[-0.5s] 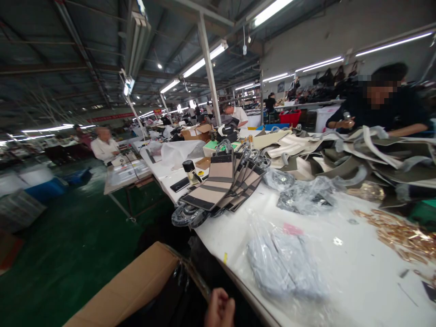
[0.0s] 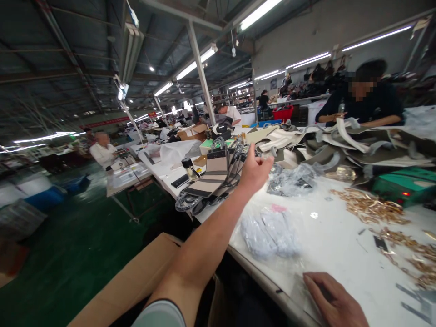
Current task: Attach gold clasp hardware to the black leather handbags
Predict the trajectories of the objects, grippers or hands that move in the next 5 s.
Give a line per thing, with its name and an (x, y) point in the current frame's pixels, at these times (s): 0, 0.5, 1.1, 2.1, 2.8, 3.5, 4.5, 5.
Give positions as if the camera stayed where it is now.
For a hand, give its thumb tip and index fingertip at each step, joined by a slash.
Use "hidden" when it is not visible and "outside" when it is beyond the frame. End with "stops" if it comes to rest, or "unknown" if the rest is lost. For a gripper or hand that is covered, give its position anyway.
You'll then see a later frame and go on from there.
white tissue wrapper of clasps: hidden hidden (292, 233) (332, 255) (397, 240) (362, 206) (374, 219) (378, 215)
clear plastic bag of white packets: (270, 233) (274, 233) (273, 233) (253, 214) (255, 211) stops
left hand: (275, 159)/(254, 144) (259, 226)/(255, 215) (276, 246)/(271, 220) (286, 232)/(283, 211) (404, 240)/(399, 232) (368, 206)/(363, 202) (381, 216)/(374, 212) (396, 225)/(376, 213)

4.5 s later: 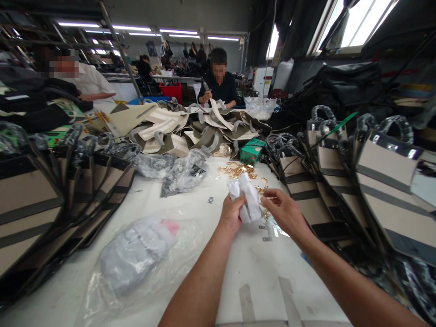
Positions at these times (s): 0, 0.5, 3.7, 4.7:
white tissue wrapper of clasps: (246, 197) (247, 193) (280, 183) (277, 174)
left hand: (249, 195)/(245, 190) (256, 198)/(246, 190) (268, 219)/(268, 202) (270, 215)/(271, 210)
right hand: (261, 200)/(261, 197) (260, 198)/(259, 196) (283, 160)/(284, 163) (294, 145)/(291, 145)

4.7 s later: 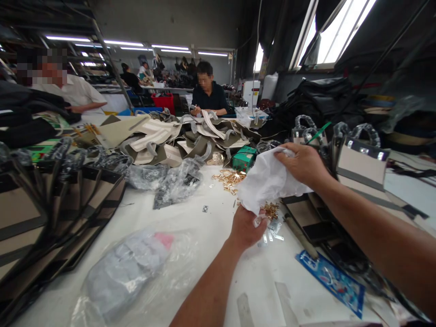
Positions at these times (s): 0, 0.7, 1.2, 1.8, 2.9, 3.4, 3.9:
white tissue wrapper of clasps: (268, 180) (242, 179) (248, 185) (256, 178) (253, 171) (207, 198) (177, 183)
pile of gold clasps: (270, 212) (268, 215) (267, 218) (259, 220) stops
left hand: (264, 220)/(265, 215) (251, 200)/(254, 206) (252, 200)/(258, 200) (261, 214)/(257, 204) (251, 200)/(252, 192) (235, 201)/(244, 193) (198, 190)/(188, 184)
right hand: (280, 153)/(279, 153) (258, 153)/(255, 153) (267, 158)/(265, 159) (279, 152)/(278, 152) (281, 147)/(275, 146) (252, 167)/(246, 169) (258, 198)/(256, 191)

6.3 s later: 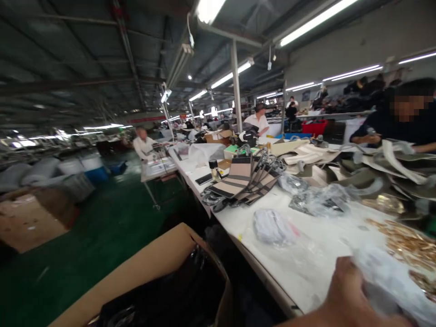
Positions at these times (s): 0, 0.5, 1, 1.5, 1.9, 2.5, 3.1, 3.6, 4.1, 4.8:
white tissue wrapper of clasps: hidden hidden (287, 250) (354, 326) outside (297, 320) (224, 249) hidden hidden hidden
pile of gold clasps: (424, 283) (424, 283) (424, 283) (424, 283) (424, 283) (424, 283) (424, 283) (424, 283) (424, 283) outside

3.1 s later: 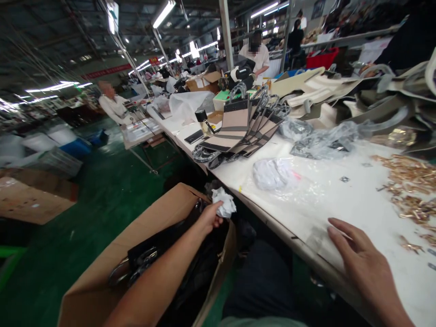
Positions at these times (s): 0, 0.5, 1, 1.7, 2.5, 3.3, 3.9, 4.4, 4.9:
pile of gold clasps: (418, 205) (418, 205) (418, 205) outside outside outside outside outside outside
right hand: (334, 234)/(331, 225) (344, 227)/(336, 231) (408, 235)/(406, 229) (409, 200)/(413, 185) (435, 219)/(435, 203) outside (420, 187)/(415, 187) (434, 201)/(421, 192) (341, 196)/(344, 184)

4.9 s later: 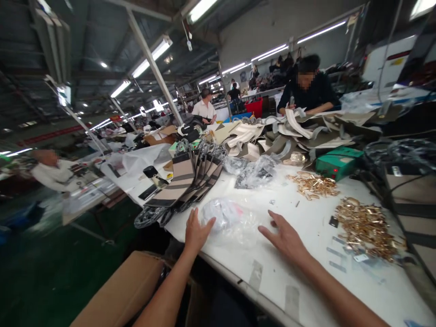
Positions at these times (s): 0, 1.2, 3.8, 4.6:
clear plastic bag of white packets: (223, 216) (263, 225) (264, 174) hidden
cardboard box of black handbags: (140, 293) (140, 293) (140, 293) outside
left hand: (214, 219)/(201, 208) (273, 242)/(251, 206) (170, 235)/(174, 228) outside
right hand: (261, 226)/(266, 211) (268, 223)/(257, 210) (263, 270)/(263, 263) unknown

